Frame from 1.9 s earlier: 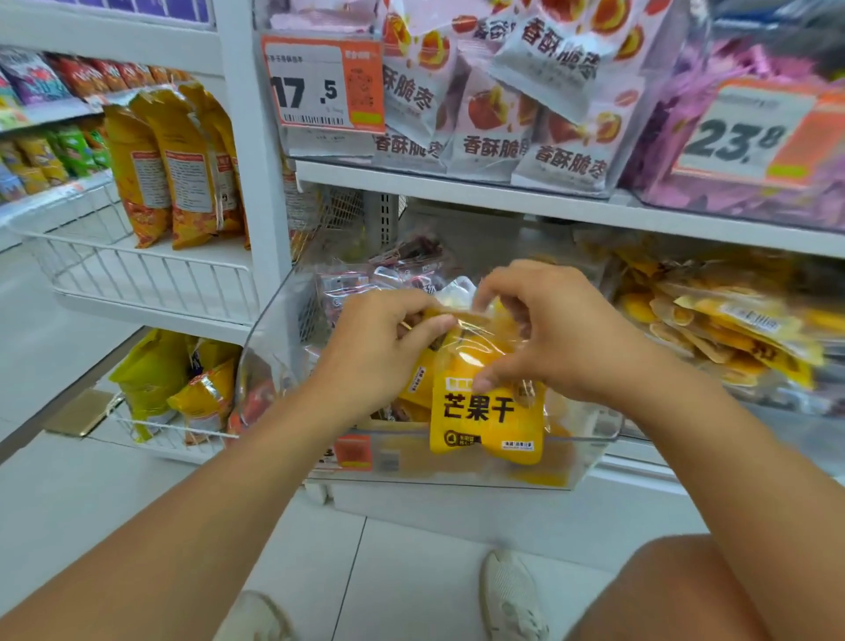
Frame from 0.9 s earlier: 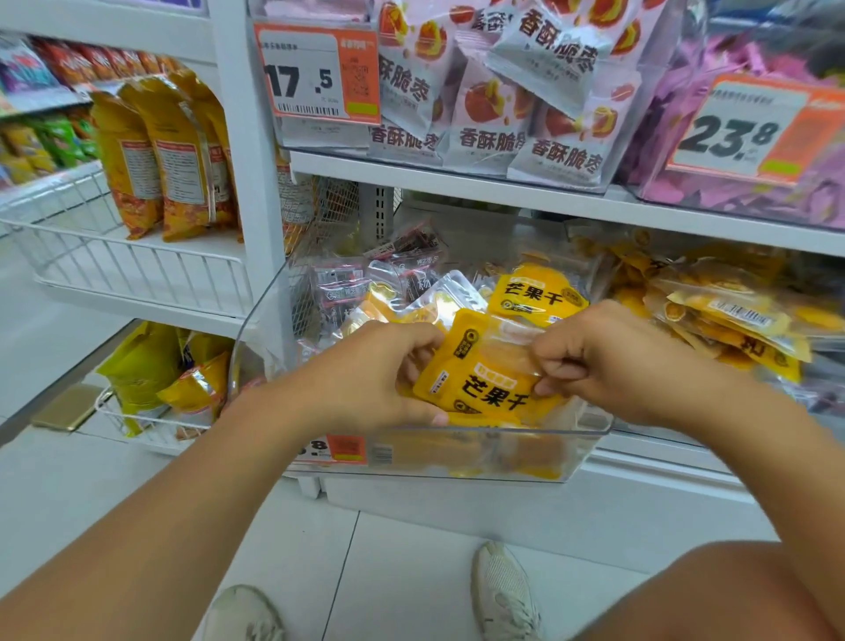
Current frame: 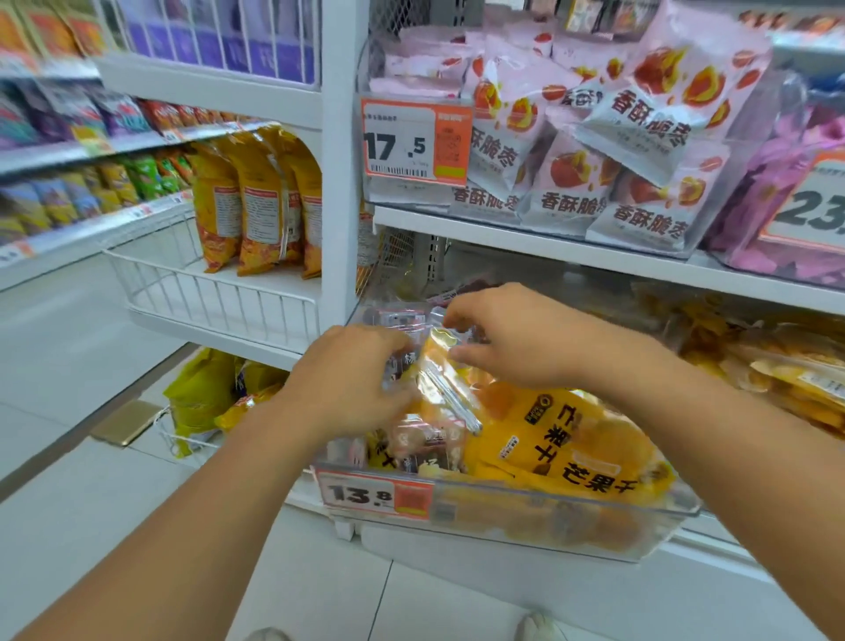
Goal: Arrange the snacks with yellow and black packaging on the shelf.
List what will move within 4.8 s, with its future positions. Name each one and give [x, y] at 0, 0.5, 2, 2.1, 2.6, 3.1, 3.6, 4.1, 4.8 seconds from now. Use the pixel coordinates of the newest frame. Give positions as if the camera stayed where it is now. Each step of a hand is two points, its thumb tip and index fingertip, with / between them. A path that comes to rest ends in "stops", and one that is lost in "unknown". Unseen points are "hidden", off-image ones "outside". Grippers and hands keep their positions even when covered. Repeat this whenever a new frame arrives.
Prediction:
bunch of yellow dried mango packets: [456, 386] [431, 393] [504, 383] [520, 381] [460, 409] stops
dark dried fruit packet: hidden hidden hidden hidden hidden [402, 348] [388, 324] [347, 256] [371, 289]
dark dried fruit packet: hidden hidden hidden hidden hidden hidden hidden [440, 310] [387, 361]
left hand: [430, 383]/[418, 349] [398, 372]/[380, 374] [506, 426]/[476, 376] [510, 439]/[490, 392] [418, 321]/[419, 317] [391, 348]/[386, 312] [413, 359]/[404, 277] [358, 259]/[349, 253] [366, 286]/[365, 272]
right hand: [445, 348]/[449, 328] [455, 322]/[453, 322] [557, 358]/[563, 360] [570, 362]/[589, 367] [438, 333]/[434, 308] [460, 351]/[482, 318] [403, 347]/[391, 311] [430, 321]/[457, 311] [377, 380]/[406, 364]

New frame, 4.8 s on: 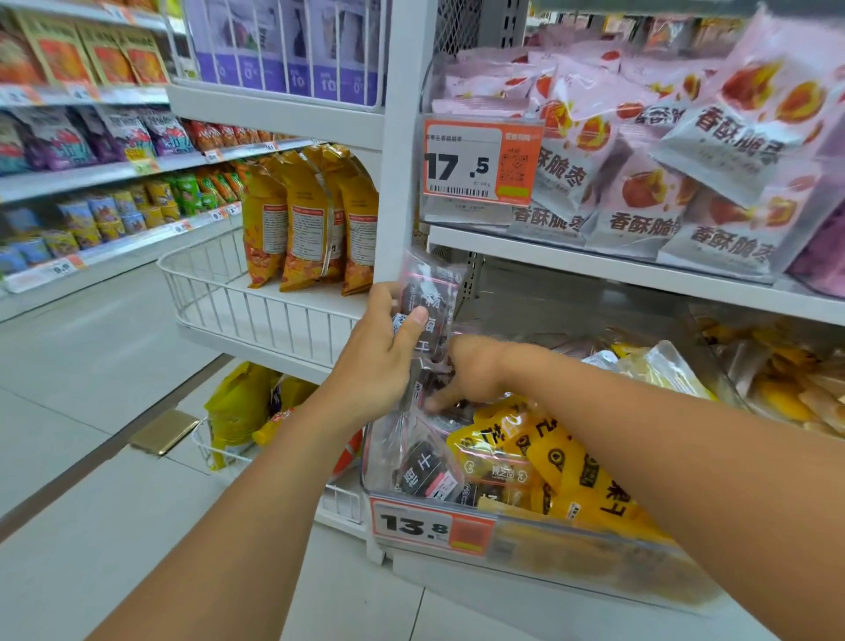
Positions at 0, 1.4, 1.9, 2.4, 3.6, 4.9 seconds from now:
dark dried fruit packet: [428, 311] [465, 329] [443, 354] hidden hidden hidden
dark dried fruit packet: [436, 383] [479, 385] [474, 399] [448, 386] [475, 379] [472, 402]
left hand: [423, 307]/[420, 292] [458, 324]/[459, 311] [423, 380]/[438, 384] [392, 459]/[441, 426] [433, 449]/[420, 435] [463, 414]/[452, 381]
right hand: [427, 403]/[454, 386] [489, 367]/[487, 341] [477, 383]/[486, 359] [433, 422]/[438, 369] [468, 356]/[459, 347] [488, 386]/[479, 371]

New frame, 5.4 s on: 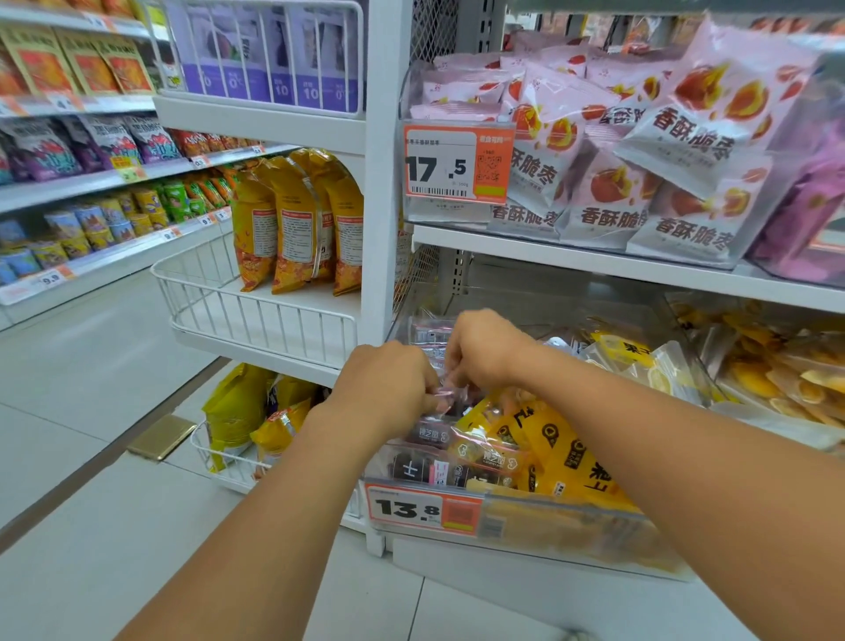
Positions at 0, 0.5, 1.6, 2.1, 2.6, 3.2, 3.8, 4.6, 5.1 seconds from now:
dark dried fruit packet: hidden hidden [488, 354] [482, 367] [483, 358] [468, 378] [475, 362] [459, 355] [463, 372]
left hand: [449, 394]/[430, 400] [441, 401]/[424, 398] [456, 394]/[427, 370] [455, 386]/[421, 370] [453, 387]/[422, 373] [476, 391]/[448, 375] [476, 371]/[440, 305] [429, 350]/[426, 361] [438, 368]/[435, 374]
right hand: [458, 383]/[455, 380] [444, 387]/[458, 385] [477, 324]/[472, 330] [457, 355]/[500, 348] [492, 329]/[492, 332] [487, 379]/[487, 367] [479, 343]/[482, 339] [493, 362]/[501, 353] [498, 341]/[492, 346]

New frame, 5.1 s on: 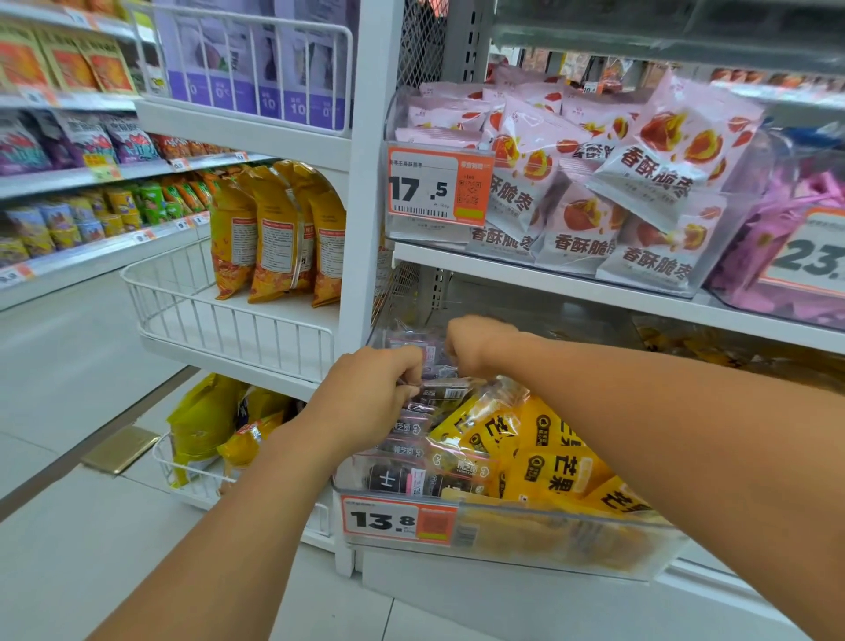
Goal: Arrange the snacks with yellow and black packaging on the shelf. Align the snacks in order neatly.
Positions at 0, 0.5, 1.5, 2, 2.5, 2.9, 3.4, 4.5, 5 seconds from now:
bunch of yellow dried mango packets: [483, 426] [483, 426] [483, 426] [483, 426] [475, 425] [489, 369] [466, 309] [715, 329] outside
dark dried fruit packet: [438, 389] [425, 385] [424, 406] [424, 406] hidden hidden hidden hidden hidden
left hand: [413, 384]/[411, 390] [407, 359]/[406, 362] [376, 381]/[399, 378] [412, 374]/[405, 390] [457, 387]/[433, 412] [479, 351]/[460, 314] [477, 353]/[419, 279] [685, 296]/[661, 275] outside
right hand: [474, 358]/[468, 363] [423, 383]/[437, 383] [467, 396]/[479, 371] [451, 399]/[463, 362] [482, 427]/[493, 392] [494, 315]/[493, 325] [518, 294]/[506, 283] [778, 280]/[675, 280] outside

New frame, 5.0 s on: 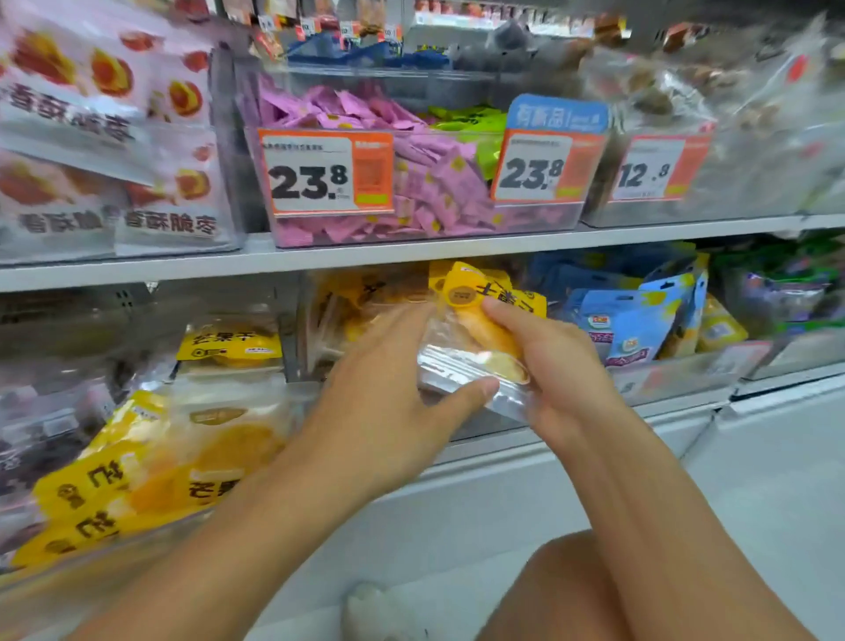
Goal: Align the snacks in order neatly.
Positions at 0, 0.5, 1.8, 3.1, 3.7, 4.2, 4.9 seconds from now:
bunch of yellow dried mango packets: [478, 337] [506, 295] [339, 333] hidden hidden hidden hidden
yellow dried mango packet: hidden hidden [96, 467] [172, 409] [142, 424] [112, 408] outside
yellow dried mango packet: hidden hidden hidden [22, 364] outside stops
left hand: [501, 375]/[476, 317] [508, 333]/[477, 297] [35, 484]/[32, 405] [145, 481]/[114, 407] [144, 441]/[98, 376] [80, 421]/[60, 378] outside
right hand: [480, 310]/[470, 312] [501, 315]/[515, 300] [84, 532]/[85, 372] [208, 333]/[240, 311] [137, 425]/[215, 386] [100, 425]/[155, 399] outside

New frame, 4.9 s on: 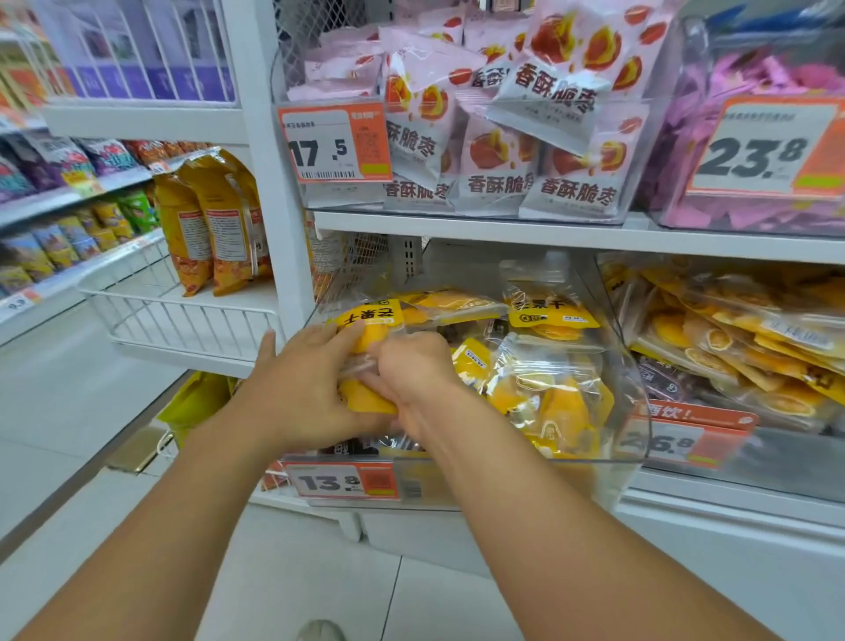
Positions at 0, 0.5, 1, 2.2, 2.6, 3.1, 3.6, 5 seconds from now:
yellow dried mango packet: [370, 346] [371, 329] [378, 306] [381, 308] [364, 307] [363, 312] [355, 307] [355, 307]
yellow dried mango packet: hidden [413, 401] [378, 376] hidden hidden hidden hidden hidden
yellow dried mango packet: hidden hidden hidden [462, 382] [461, 417] [461, 417] [456, 375] [441, 319]
left hand: [401, 422]/[371, 323] [412, 386]/[396, 313] [388, 354]/[391, 300] [393, 354]/[385, 292] [339, 339]/[361, 293] [366, 347]/[357, 298] [425, 383]/[420, 334] [461, 360]/[455, 304]
right hand: [367, 353]/[367, 351] [429, 394]/[464, 399] [418, 362]/[422, 366] [454, 349]/[466, 331] [408, 362]/[403, 368] [383, 381]/[378, 383] [441, 408]/[446, 330] [497, 298]/[493, 286]

